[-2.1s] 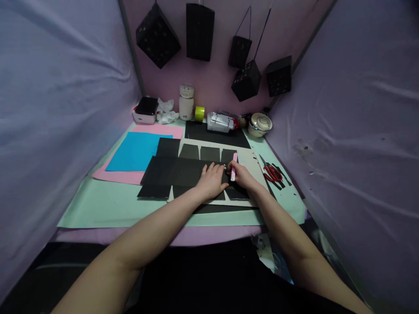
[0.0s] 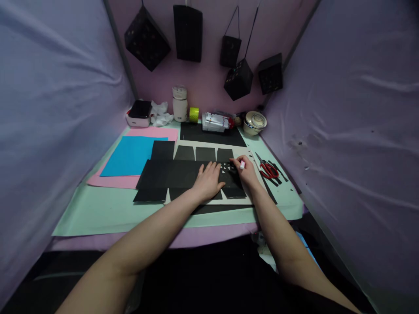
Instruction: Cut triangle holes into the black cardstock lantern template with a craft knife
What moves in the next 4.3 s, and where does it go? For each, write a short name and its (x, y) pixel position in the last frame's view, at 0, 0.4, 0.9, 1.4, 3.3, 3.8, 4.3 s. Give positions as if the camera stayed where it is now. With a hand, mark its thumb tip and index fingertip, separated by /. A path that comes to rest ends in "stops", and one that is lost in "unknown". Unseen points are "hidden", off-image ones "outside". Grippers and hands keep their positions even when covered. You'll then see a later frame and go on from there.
pink craft knife: (242, 165) (240, 165) (250, 159) (256, 160) stops
left hand: (223, 182)/(221, 166) (237, 195)/(238, 195) (236, 196)/(232, 196) (234, 200)/(236, 193) outside unknown
right hand: (234, 160)/(237, 164) (232, 160)/(236, 164) (250, 153)/(243, 152) (246, 154)/(247, 154) (243, 157)/(243, 156) stops

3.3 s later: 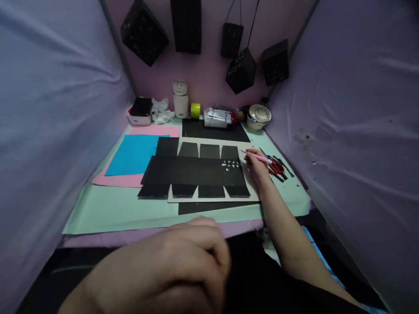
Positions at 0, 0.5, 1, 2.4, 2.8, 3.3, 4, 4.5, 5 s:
pink craft knife: (257, 157) (256, 157) (258, 157) (252, 163) (252, 163) (255, 169) (251, 170) (249, 171) (255, 168)
right hand: (247, 152)/(247, 151) (246, 152)/(246, 152) (248, 152)/(247, 151) (243, 160)/(242, 160) (243, 161)/(243, 158) (246, 165)/(243, 166) (244, 168)/(240, 168) (243, 169)/(240, 164) (246, 165)/(244, 166)

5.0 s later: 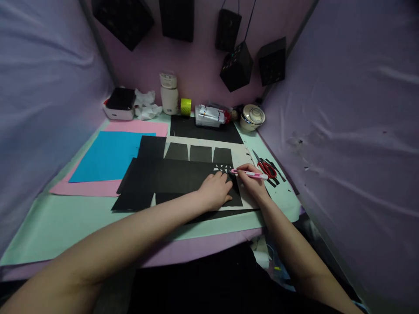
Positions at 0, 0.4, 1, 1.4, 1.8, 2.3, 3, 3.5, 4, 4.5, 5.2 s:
pink craft knife: (249, 174) (246, 174) (246, 175) (245, 175) (245, 176) (245, 176) (239, 177) (240, 181) stops
right hand: (240, 170)/(238, 172) (235, 170)/(235, 171) (236, 171)/(234, 171) (235, 172)/(233, 171) (236, 172)/(233, 173) (235, 171)/(232, 172) (232, 175)/(226, 168) (232, 178)/(227, 173) stops

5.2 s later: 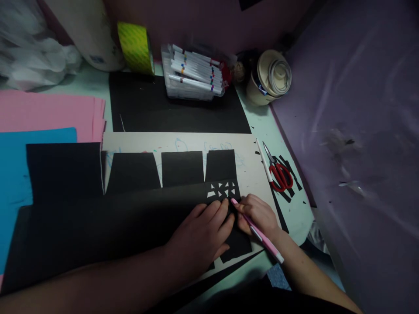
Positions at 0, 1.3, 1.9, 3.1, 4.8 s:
pink craft knife: (256, 230) (265, 219) (268, 214) (277, 208) (301, 190)
left hand: (231, 244)/(234, 217) (228, 244)/(236, 218) (231, 255)/(232, 214) (238, 252)/(233, 217) (242, 260)/(239, 247)
right hand: (238, 211)/(235, 212) (247, 206)/(244, 200) (252, 206)/(246, 190) (260, 201)/(257, 188) (292, 179)/(302, 176)

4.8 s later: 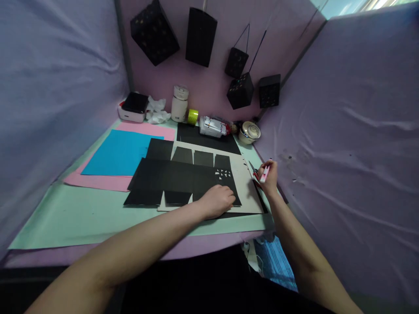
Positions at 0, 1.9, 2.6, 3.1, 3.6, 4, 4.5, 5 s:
pink craft knife: (265, 173) (247, 173) (248, 176) (249, 173) (246, 172) (242, 169) (245, 178) (244, 177)
right hand: (259, 166)/(264, 165) (240, 166)/(237, 165) (241, 170)/(241, 171) (241, 171)/(239, 168) (240, 169)/(239, 172) (234, 173)/(234, 173) (234, 178)/(236, 180) (233, 177)/(236, 180)

